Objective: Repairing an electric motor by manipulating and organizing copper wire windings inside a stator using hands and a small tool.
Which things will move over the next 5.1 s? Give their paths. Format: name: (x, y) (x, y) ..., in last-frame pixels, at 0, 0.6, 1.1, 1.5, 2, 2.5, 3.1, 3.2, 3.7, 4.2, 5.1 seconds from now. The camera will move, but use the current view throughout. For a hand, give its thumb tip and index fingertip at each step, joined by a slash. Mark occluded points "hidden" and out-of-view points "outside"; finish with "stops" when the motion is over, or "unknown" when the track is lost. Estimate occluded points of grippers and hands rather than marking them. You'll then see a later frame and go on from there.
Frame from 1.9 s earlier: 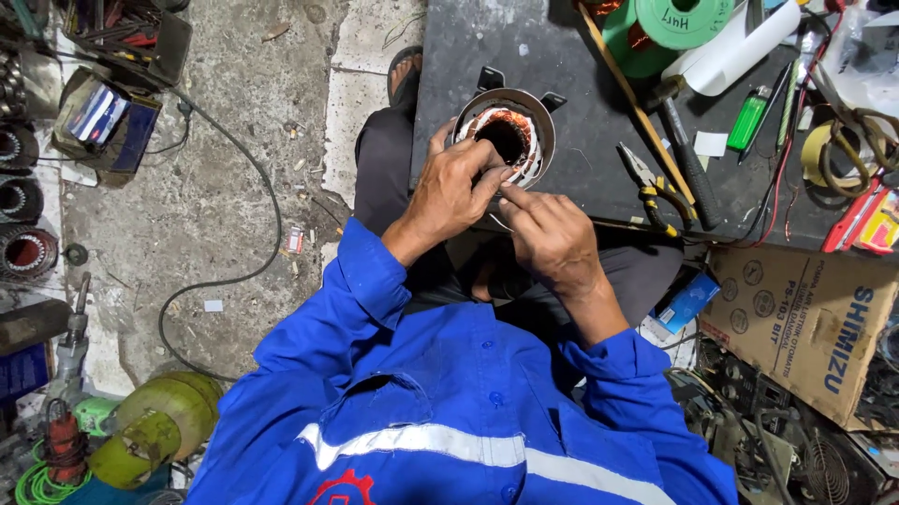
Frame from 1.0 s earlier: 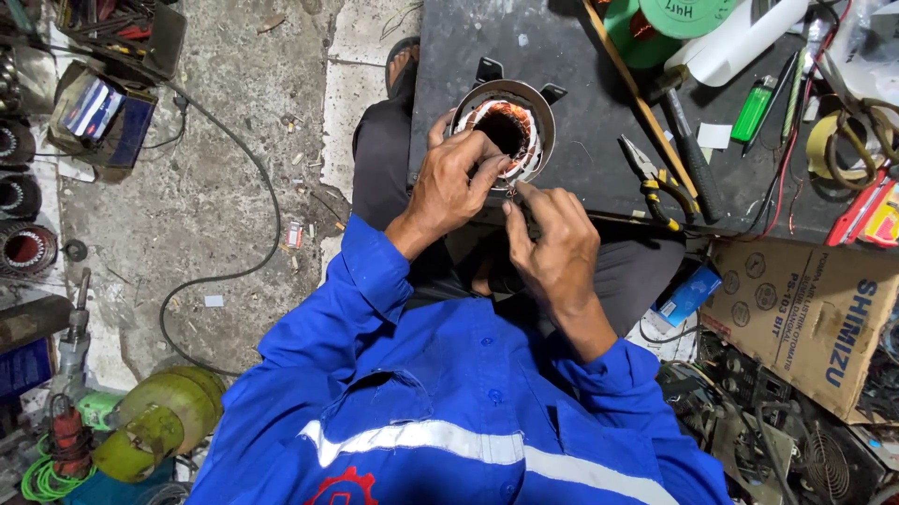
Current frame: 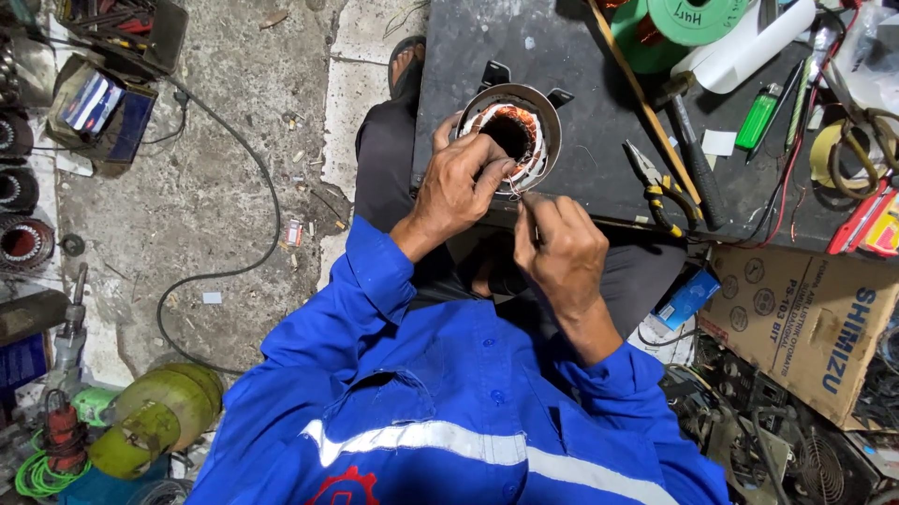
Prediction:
motor stator with copper windings in a metal housing: (508, 135) (509, 134) (508, 135) (508, 135) (508, 134) (513, 154) (518, 169) stops
thin metal lacing tool with ring handle: (531, 219) (517, 230) (531, 211) (587, 178) (563, 169) (565, 206) (559, 233) (560, 234) (541, 252) stops
left hand: (512, 162)/(504, 167) (511, 160)/(504, 166) (511, 168)/(504, 171) (512, 200)/(507, 179) (514, 195)/(513, 191) (515, 222)/(519, 219) (520, 234)/(524, 235) stops
right hand: (522, 204)/(522, 202) (511, 216)/(517, 220) (525, 216)/(521, 216) (573, 171)/(580, 193) (556, 166)/(570, 189) (553, 201)/(555, 211) (556, 232)/(553, 233) (558, 231)/(555, 233) (541, 249)/(537, 247) (539, 250)/(540, 248) (542, 240)/(543, 240)

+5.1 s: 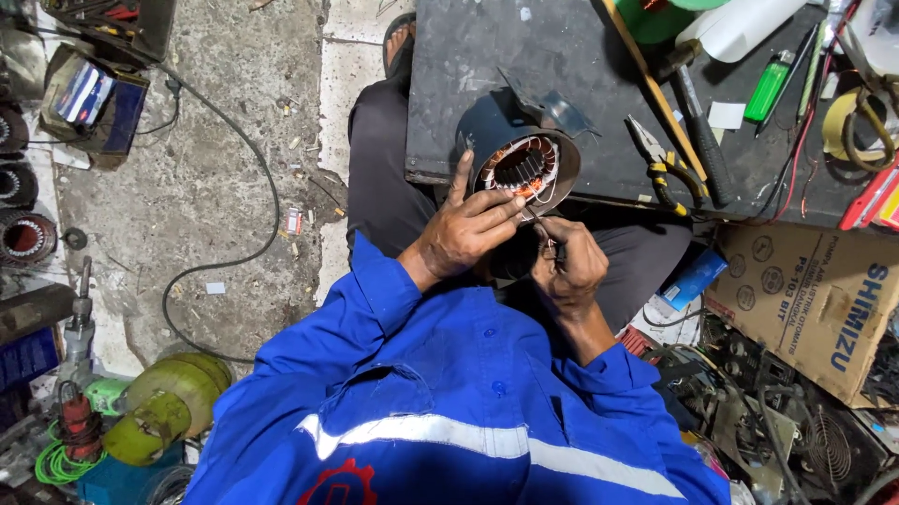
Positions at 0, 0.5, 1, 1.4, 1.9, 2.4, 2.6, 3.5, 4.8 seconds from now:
motor stator with copper windings in a metal housing: (517, 151) (512, 137) (505, 114) stops
thin metal lacing tool with ring handle: (544, 233) (578, 216) (564, 195) (538, 205) (508, 208) (571, 170) (579, 151) (547, 163) (517, 198)
left hand: (520, 223)/(519, 220) (517, 196)/(515, 198) (497, 163)/(502, 154) (497, 154)/(498, 158) (507, 153)/(497, 156) (506, 172)/(497, 160) (502, 185)/(497, 162) (497, 182)/(505, 159) (502, 153)/(499, 152)
right hand: (540, 224)/(542, 224) (583, 208)/(579, 211) (567, 192)/(568, 195) (526, 195)/(530, 192) (502, 209)/(507, 209) (555, 167)/(557, 173) (559, 154)/(570, 168) (535, 166)/(548, 177) (516, 191)/(524, 203)

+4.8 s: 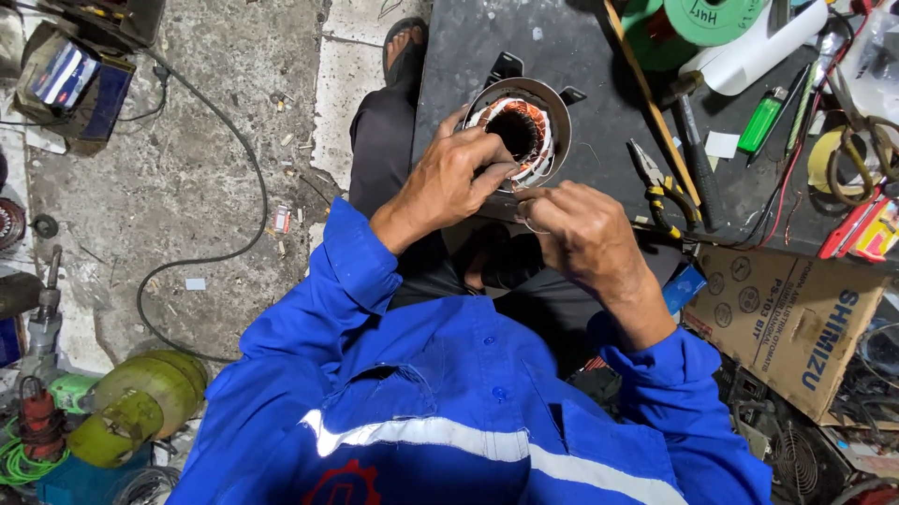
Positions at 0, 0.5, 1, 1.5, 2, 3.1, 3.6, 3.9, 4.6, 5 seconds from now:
motor stator with copper windings in a metal housing: (517, 132) (517, 131) (517, 131) (517, 130) (517, 130) (515, 131) (514, 129) (515, 131) (518, 140) (528, 164)
thin metal lacing tool with ring handle: (528, 216) (568, 189) (578, 150) (568, 145) (563, 142) (552, 187) (541, 183) (550, 200) (538, 218) (545, 246)
left hand: (513, 169)/(510, 168) (516, 180)/(515, 174) (512, 198)/(512, 177) (514, 195)/(512, 178) (515, 195)/(513, 178) (514, 190)/(511, 184) (521, 191)/(519, 170) (513, 191)/(515, 184) (519, 209)/(521, 208) (526, 234)/(528, 232)
right hand: (528, 209)/(534, 221) (551, 193)/(561, 197) (558, 159)/(573, 183) (546, 148)/(567, 179) (546, 147)/(559, 168) (537, 177)/(539, 184) (529, 185)/(550, 188) (537, 191)/(550, 204) (536, 210)/(536, 202) (543, 240)/(543, 229)

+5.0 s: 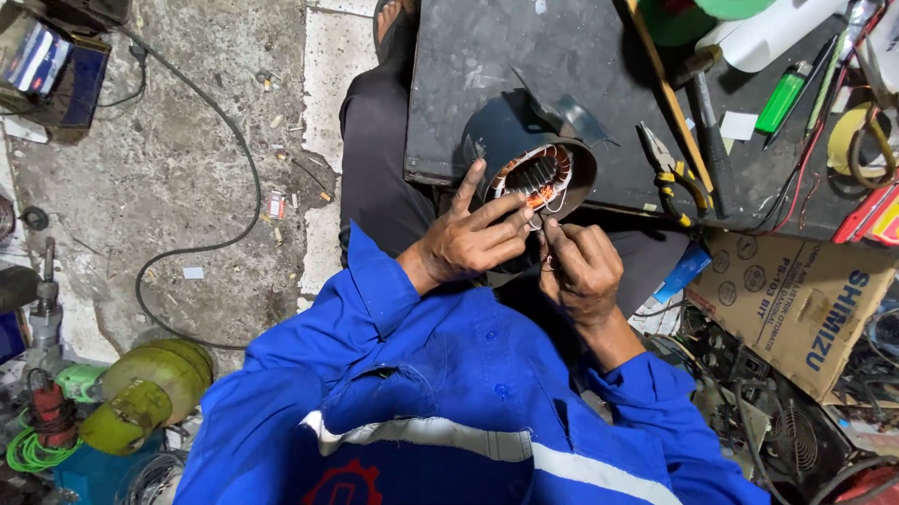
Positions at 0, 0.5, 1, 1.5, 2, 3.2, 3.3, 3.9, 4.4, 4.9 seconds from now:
right hand: (545, 238)/(545, 225) (554, 231)/(555, 227) (543, 234)/(546, 233) (548, 236)/(552, 219) (545, 237)/(552, 244) (549, 225)/(552, 237) (553, 226)/(555, 233) (547, 229)/(550, 226) stops

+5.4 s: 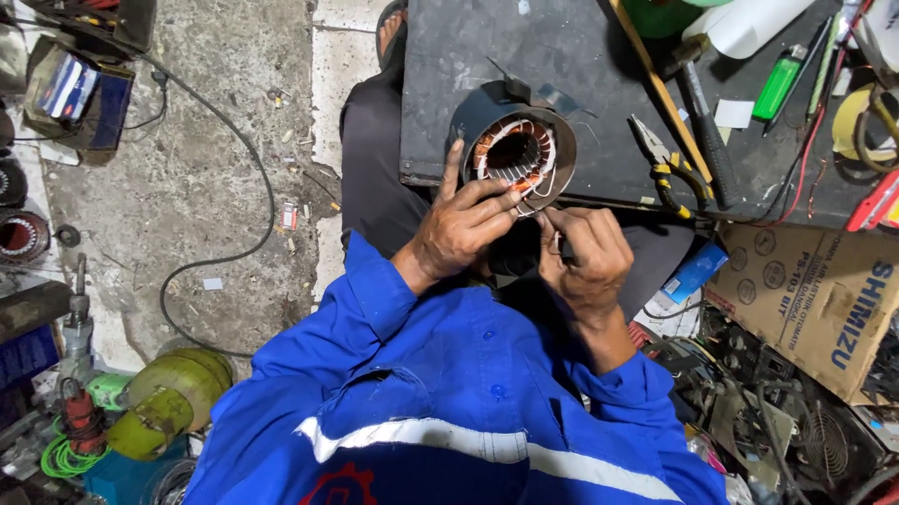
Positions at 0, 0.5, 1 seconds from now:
thin metal lacing tool with ring handle: (556, 236) (645, 205) (534, 226)
right hand: (544, 213)/(545, 213) (653, 191)/(630, 190) (533, 219)/(521, 192)

